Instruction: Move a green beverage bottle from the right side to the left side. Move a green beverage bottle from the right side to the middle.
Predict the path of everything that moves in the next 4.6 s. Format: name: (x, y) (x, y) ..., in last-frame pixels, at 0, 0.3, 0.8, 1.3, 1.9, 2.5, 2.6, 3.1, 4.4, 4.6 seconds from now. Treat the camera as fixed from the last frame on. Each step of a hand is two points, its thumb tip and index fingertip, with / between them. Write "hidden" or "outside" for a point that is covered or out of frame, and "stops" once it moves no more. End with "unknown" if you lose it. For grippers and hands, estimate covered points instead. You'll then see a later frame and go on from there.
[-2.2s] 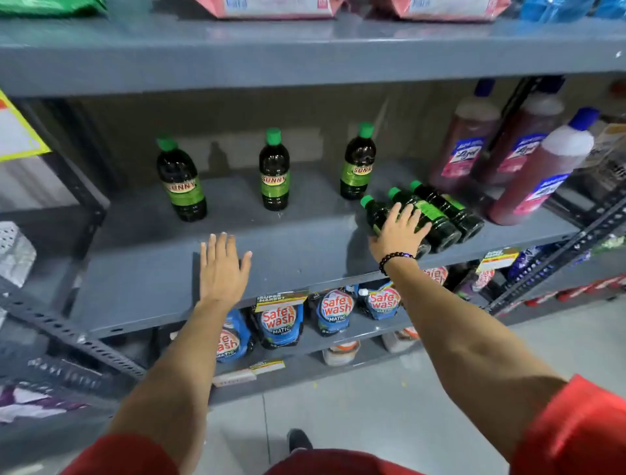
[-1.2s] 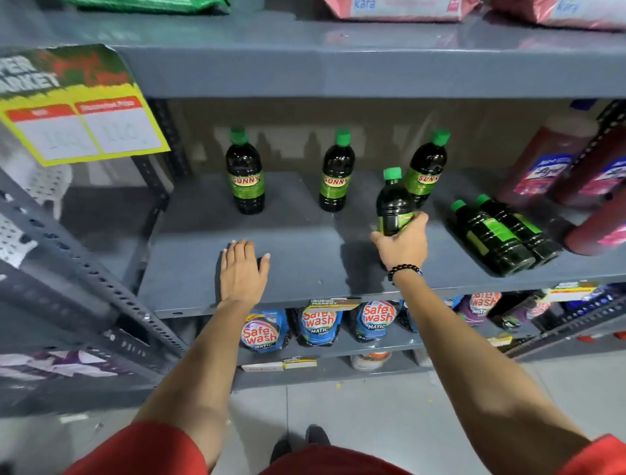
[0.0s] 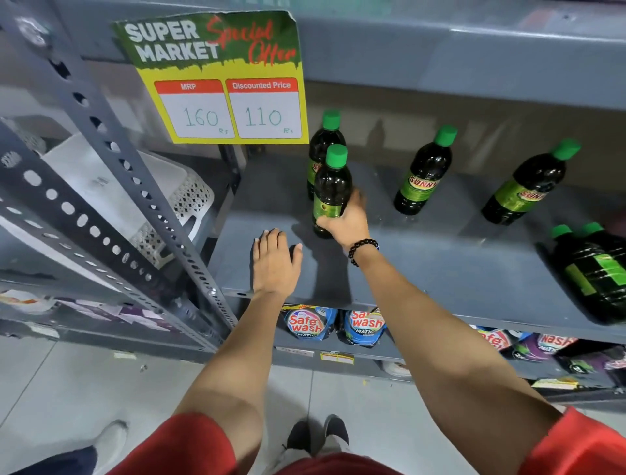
dark Sunny bottle with green cap: (592, 273) (592, 273) (592, 273) (592, 273) (592, 273) (590, 272) (579, 265) (565, 255) (430, 204) (431, 204)
left hand: (295, 246)/(281, 234) (294, 245)/(280, 233) (293, 245)/(280, 234) (293, 245)/(280, 234) (307, 251)/(296, 244) (448, 275)/(432, 259) (451, 277)/(434, 262) (445, 271)/(431, 255) (379, 253)/(366, 247) (379, 254)/(366, 247)
right hand: (317, 221)/(341, 197) (309, 215)/(343, 201) (304, 199)/(341, 191) (311, 210)/(339, 186) (322, 214)/(351, 180) (555, 277)/(604, 258) (572, 288)/outside (566, 276)/(615, 268) (418, 223)/(447, 208) (407, 219)/(472, 198)

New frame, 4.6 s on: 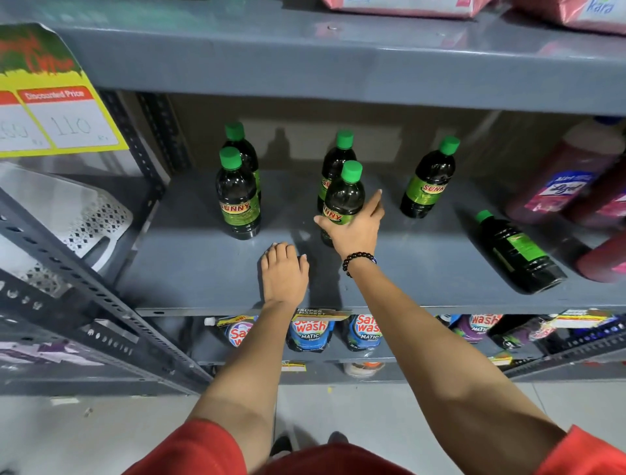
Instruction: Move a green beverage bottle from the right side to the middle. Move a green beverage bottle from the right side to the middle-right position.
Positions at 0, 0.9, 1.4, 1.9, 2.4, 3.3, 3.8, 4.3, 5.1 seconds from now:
dark Sunny bottle with green cap: (521, 252) (521, 252) (510, 244) (503, 243) (447, 210) (434, 207) (438, 206) (439, 205) (455, 230)
left hand: (300, 257)/(289, 251) (334, 263)/(324, 258) (402, 265)/(390, 256) (399, 264)/(388, 256) (399, 263)/(389, 257) (400, 263)/(389, 254) (399, 263)/(388, 257) (400, 263)/(388, 256) (375, 271)/(362, 263)
right hand: (318, 219)/(377, 195) (379, 234)/(405, 215) (513, 264)/(548, 242) (498, 259)/(534, 246) (448, 231)/(450, 211) (427, 220)/(467, 206) (429, 224)/(467, 198) (430, 226)/(452, 205) (434, 249)/(457, 236)

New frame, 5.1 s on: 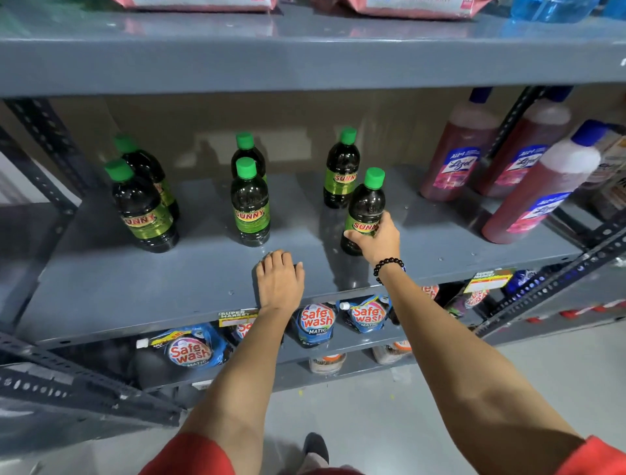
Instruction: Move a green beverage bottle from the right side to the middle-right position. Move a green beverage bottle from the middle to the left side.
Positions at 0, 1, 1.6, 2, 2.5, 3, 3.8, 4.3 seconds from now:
dark Sunny bottle with green cap: (144, 210) (144, 210) (144, 210) (144, 210) (144, 210) (144, 210) (138, 214) (122, 262)
dark Sunny bottle with green cap: (250, 204) (250, 204) (250, 204) (253, 209) (253, 245) stops
dark Sunny bottle with green cap: (364, 214) (374, 234) (367, 235) stops
left hand: (297, 264)/(286, 258) (291, 266)/(281, 262) (183, 277)/(174, 271) (182, 285)/(172, 278) (181, 285)/(171, 279) (153, 282)/(143, 275) (109, 289)/(97, 287) (110, 291)/(96, 286)
right hand: (347, 234)/(368, 220) (349, 255)/(389, 248) (230, 229)/(274, 213) (236, 220)/(263, 206) (235, 256)/(259, 237) (166, 247)/(186, 235) (116, 231)/(154, 213) (93, 282)/(137, 254)

